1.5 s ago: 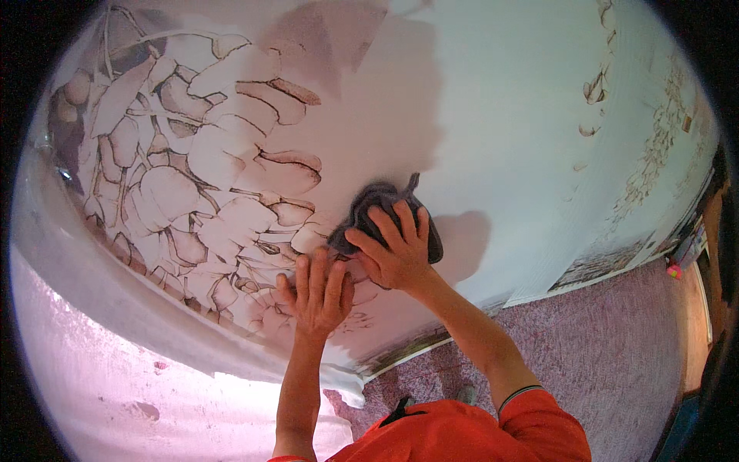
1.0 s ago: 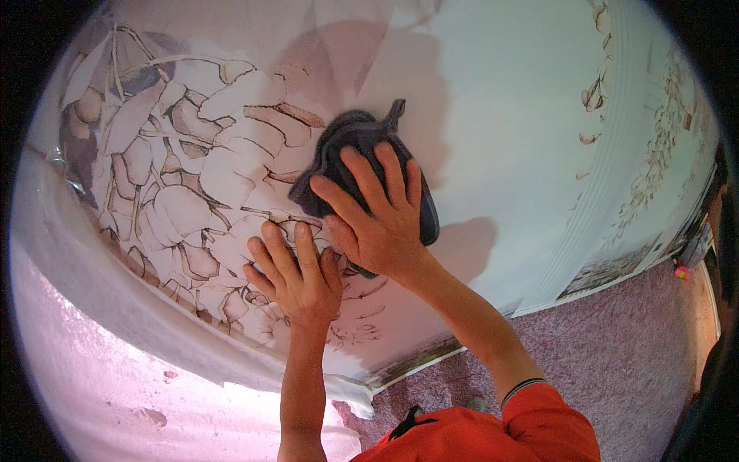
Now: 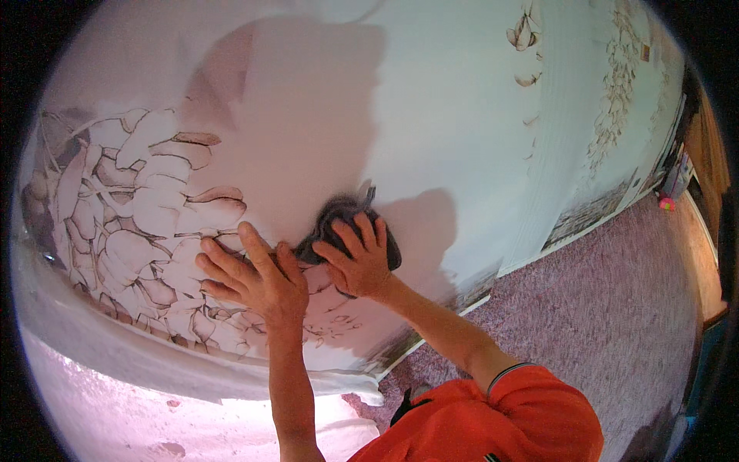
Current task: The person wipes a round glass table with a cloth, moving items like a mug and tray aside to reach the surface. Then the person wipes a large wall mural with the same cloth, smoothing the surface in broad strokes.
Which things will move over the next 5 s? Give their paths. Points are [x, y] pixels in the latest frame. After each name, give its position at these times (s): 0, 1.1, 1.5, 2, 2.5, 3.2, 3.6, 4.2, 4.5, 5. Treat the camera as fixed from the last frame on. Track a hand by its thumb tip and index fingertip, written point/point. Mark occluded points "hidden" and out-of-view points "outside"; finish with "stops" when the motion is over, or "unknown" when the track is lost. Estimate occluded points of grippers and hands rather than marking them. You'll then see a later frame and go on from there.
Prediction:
dark gray cloth: [350, 234] [386, 245] [402, 243] [418, 244] [416, 232] [406, 220] [374, 206] [350, 190] [295, 190] [347, 185]
left hand: [280, 243]/[241, 224] [298, 243]/[269, 216] [316, 245]/[298, 215] [316, 243]/[301, 213] [315, 245]/[293, 222] [316, 250]/[295, 227] [313, 252]/[298, 230] [299, 251]/[268, 240] [296, 259]/[270, 246] [301, 259]/[267, 242]
right hand: [326, 263]/[314, 246] [370, 243]/[386, 217] [402, 231]/[424, 213] [425, 230]/[447, 221] [408, 226]/[429, 204] [382, 242]/[373, 227] [357, 234]/[340, 221] [346, 225]/[321, 218] [285, 229]/[253, 218] [327, 220]/[306, 203]

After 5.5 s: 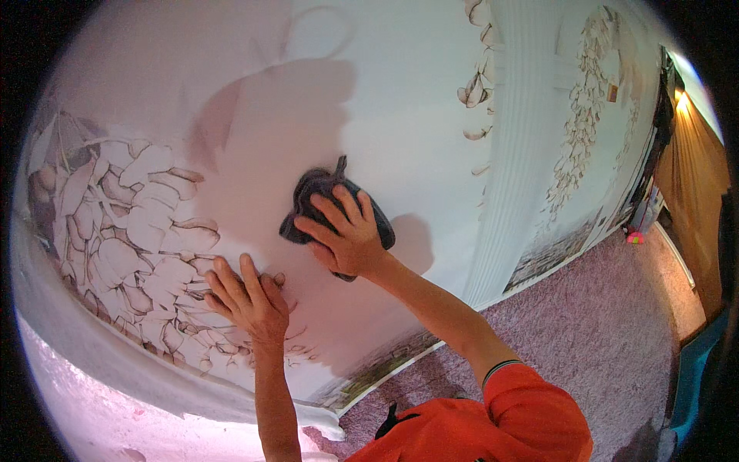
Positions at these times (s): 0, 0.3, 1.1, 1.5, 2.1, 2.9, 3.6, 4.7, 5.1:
dark gray cloth: [336, 217] [351, 229] [389, 216] [394, 207] [397, 217] [417, 200] [421, 206] [460, 168] [459, 183]
left hand: [264, 275]/[245, 253] [288, 244]/[273, 219] [286, 249]/[264, 225] [313, 230]/[290, 205] [324, 232]/[314, 206] [355, 228]/[340, 204] [374, 231]/[362, 206] [380, 242]/[362, 221] [379, 243]/[364, 222]
right hand: [312, 244]/[298, 221] [327, 254]/[317, 236] [362, 234]/[358, 212] [366, 225]/[363, 202] [372, 232]/[367, 212] [390, 217]/[387, 197] [397, 222]/[393, 203] [434, 179]/[438, 154] [432, 194]/[435, 172]

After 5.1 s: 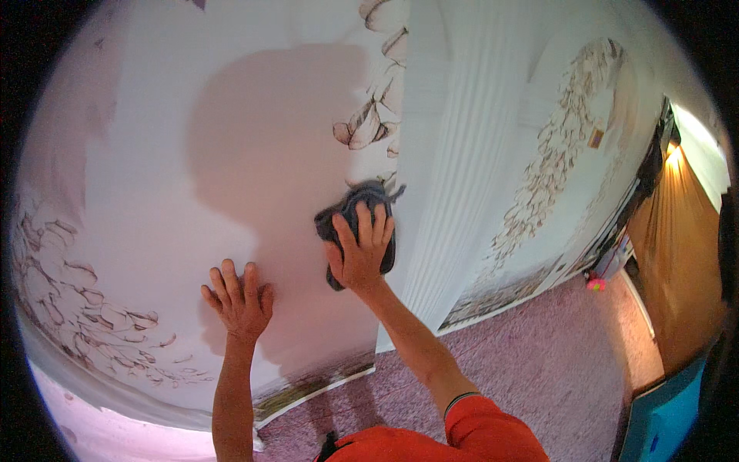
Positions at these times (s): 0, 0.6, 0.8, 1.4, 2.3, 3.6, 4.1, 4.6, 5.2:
dark gray cloth: [359, 231] [361, 174] [367, 184] [347, 188] [306, 215] [230, 208] [210, 208] [207, 250] [152, 238]
left hand: [265, 285]/[247, 263] [263, 284]/[254, 263] [259, 279]/[248, 255] [232, 243]/[207, 213] [236, 243]/[215, 212] [216, 271]/[199, 247] [212, 286]/[200, 263] [160, 274]/[136, 250] [134, 287]/[114, 266]
right hand: [326, 241]/[331, 215] [326, 184]/[336, 148] [331, 193]/[340, 159] [314, 204]/[324, 166] [272, 229]/[278, 194] [201, 225]/[201, 185] [185, 226]/[179, 188] [188, 270]/[182, 240] [136, 254]/[126, 220]

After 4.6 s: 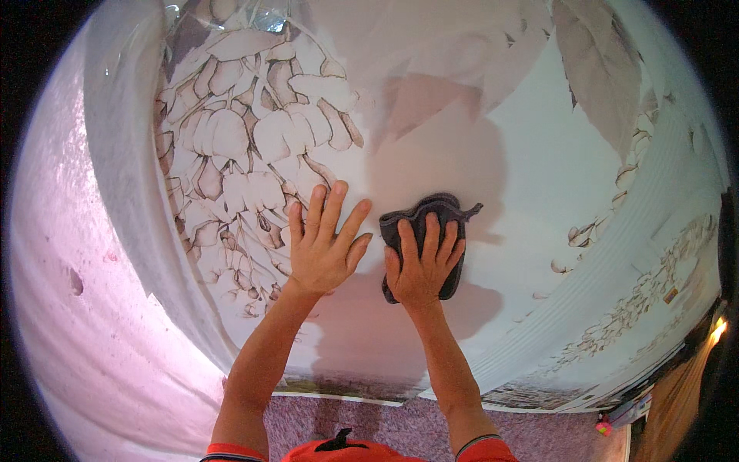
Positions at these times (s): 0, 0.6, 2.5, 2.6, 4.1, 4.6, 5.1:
dark gray cloth: [424, 245] [398, 206] [379, 133] [382, 140] [460, 169] [485, 162] [507, 195]
left hand: [364, 235]/[362, 201] [323, 227]/[323, 195] [298, 210]/[291, 174] [303, 202]/[299, 164] [366, 144]/[368, 99] [411, 157]/[412, 113] [425, 166]/[428, 121]
right hand: [390, 248]/[403, 222] [362, 204]/[378, 171] [322, 149]/[345, 98] [325, 152]/[348, 102] [408, 168]/[433, 128] [441, 159]/[467, 122] [469, 187]/[493, 154]

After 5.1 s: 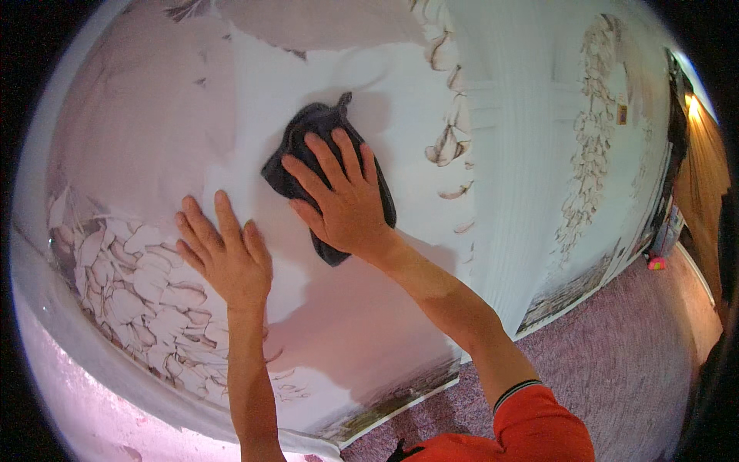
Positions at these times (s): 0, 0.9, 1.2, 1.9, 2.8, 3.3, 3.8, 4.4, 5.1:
dark gray cloth: [331, 179] [383, 165] [407, 209] [426, 204] [434, 216] [432, 220] [439, 218] [440, 226] [498, 164]
left hand: [246, 221]/[217, 190] [312, 209]/[290, 174] [316, 208]/[293, 173] [358, 233]/[336, 199] [370, 249]/[351, 218] [367, 248]/[346, 219] [381, 272]/[365, 247] [389, 275]/[374, 253] [463, 224]/[455, 200]
right hand: [294, 203]/[286, 162] [345, 188]/[343, 150] [377, 229]/[373, 199] [395, 219]/[399, 186] [404, 236]/[406, 206] [405, 235]/[406, 206] [416, 233]/[417, 205] [424, 239]/[426, 215] [484, 174]/[488, 147]

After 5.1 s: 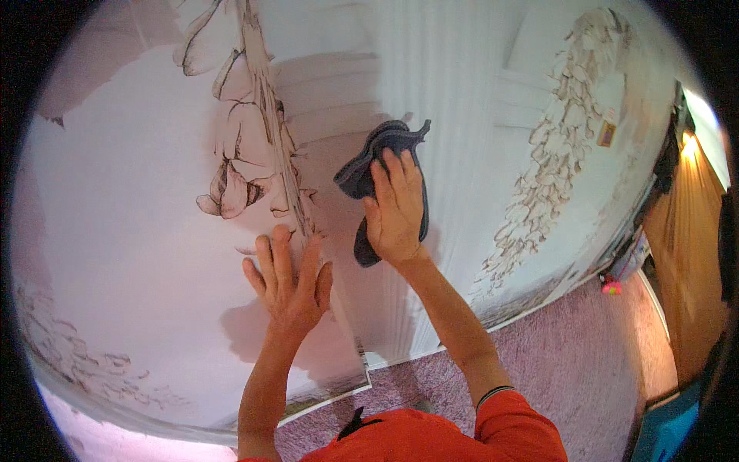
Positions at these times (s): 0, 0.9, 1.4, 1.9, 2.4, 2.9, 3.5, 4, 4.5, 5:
dark gray cloth: [386, 187] [378, 137] [367, 144] [348, 135] [339, 114] [377, 112] [398, 153] [415, 162] [382, 226] [380, 238]
left hand: [324, 265]/[311, 236] [354, 218]/[341, 196] [361, 219]/[344, 202] [363, 221]/[343, 205] [362, 223]/[344, 206] [361, 223]/[342, 205] [355, 224]/[336, 205] [350, 175]/[336, 149] [357, 137]/[347, 101] [359, 136]/[340, 102]
right hand: [364, 199]/[372, 162] [357, 157]/[348, 128] [349, 169]/[328, 145] [329, 162]/[304, 138] [311, 138]/[296, 102] [346, 128]/[347, 92] [369, 170]/[368, 139] [385, 178]/[388, 149] [364, 244]/[354, 226] [363, 254]/[353, 240]

